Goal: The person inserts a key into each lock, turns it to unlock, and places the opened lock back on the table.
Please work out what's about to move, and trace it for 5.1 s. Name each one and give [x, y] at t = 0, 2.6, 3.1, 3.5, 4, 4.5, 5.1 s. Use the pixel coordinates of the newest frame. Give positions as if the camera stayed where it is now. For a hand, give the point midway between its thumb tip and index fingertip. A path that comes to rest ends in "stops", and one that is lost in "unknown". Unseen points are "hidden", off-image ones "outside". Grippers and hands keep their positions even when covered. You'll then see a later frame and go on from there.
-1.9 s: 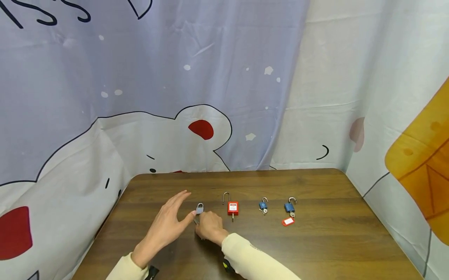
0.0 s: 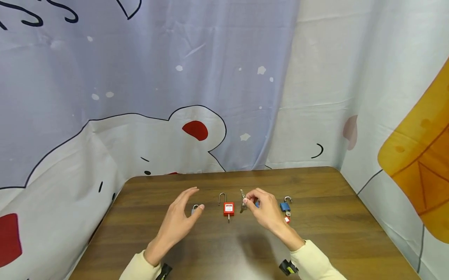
bunch of silver keys: [243, 202] [243, 208] [246, 213] [248, 216] [251, 213] [260, 211] [268, 211]
left hand: [200, 196] [235, 196] [234, 197] [235, 198] [230, 195] [214, 186] [203, 189]
right hand: [242, 199] [243, 199] [240, 206] [242, 208] [246, 207] [254, 206] [262, 205]

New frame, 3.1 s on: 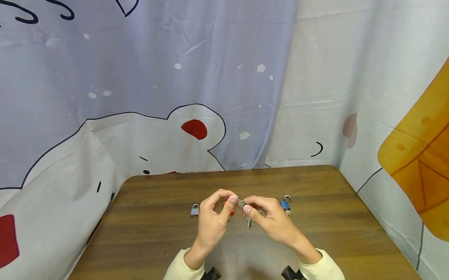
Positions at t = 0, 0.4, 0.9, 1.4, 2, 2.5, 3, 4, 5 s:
silver padlock: [195, 210] [195, 210] [195, 210] [195, 210] [195, 210] [195, 210] [195, 207] [194, 211] [192, 201]
bunch of silver keys: [246, 212] [248, 216] [251, 212] [260, 210] [268, 211] [269, 211] [267, 213] [269, 216] [269, 212]
left hand: [234, 197] [235, 198] [230, 194] [213, 186] [202, 188] [197, 196] [195, 208] [195, 212] [192, 199]
right hand: [240, 206] [242, 208] [246, 206] [255, 206] [262, 205] [263, 205] [261, 208] [262, 210] [262, 205]

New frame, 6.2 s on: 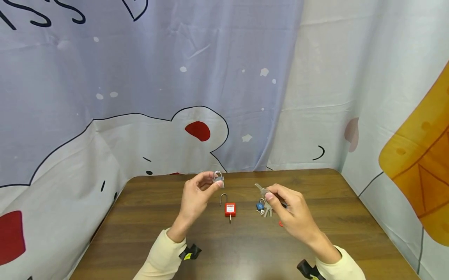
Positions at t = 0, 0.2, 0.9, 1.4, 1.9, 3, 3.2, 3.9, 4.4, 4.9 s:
silver padlock: [218, 177] [222, 177] [231, 178] [233, 177] [236, 178] [241, 184] [241, 185] [245, 191] [245, 196] [247, 198]
bunch of silver keys: [266, 201] [264, 201] [251, 204] [250, 205] [249, 205] [250, 207] [250, 208] [253, 214] [256, 218] [252, 216]
left hand: [218, 179] [221, 177] [229, 176] stops
right hand: [262, 196] [260, 196] [248, 198] [246, 197] [246, 197] [245, 199] [246, 198] [248, 205] [249, 210] [246, 210]

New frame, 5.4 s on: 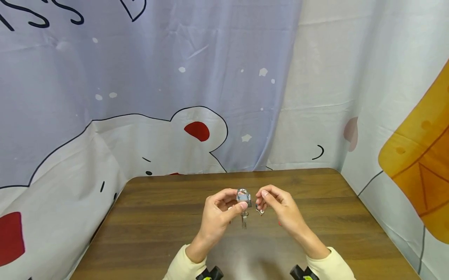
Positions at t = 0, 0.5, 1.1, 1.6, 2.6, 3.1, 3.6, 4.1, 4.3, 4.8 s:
silver padlock: [243, 198] [242, 203] [244, 210] [245, 211] [243, 213] [239, 213] [226, 211] [218, 210] [216, 212] [210, 213]
bunch of silver keys: [245, 217] [241, 223] [243, 230] [244, 231] [239, 233] [234, 233] [221, 230] [215, 226] [213, 225] [210, 230]
left hand: [242, 199] [241, 204] [243, 211] [245, 212] [241, 213] [237, 214] [223, 212] [216, 210] [214, 211] [208, 211]
right hand: [256, 194] [252, 194] [243, 207] [245, 204] [250, 199] [250, 200] [259, 191] [258, 202] [258, 205] [257, 213]

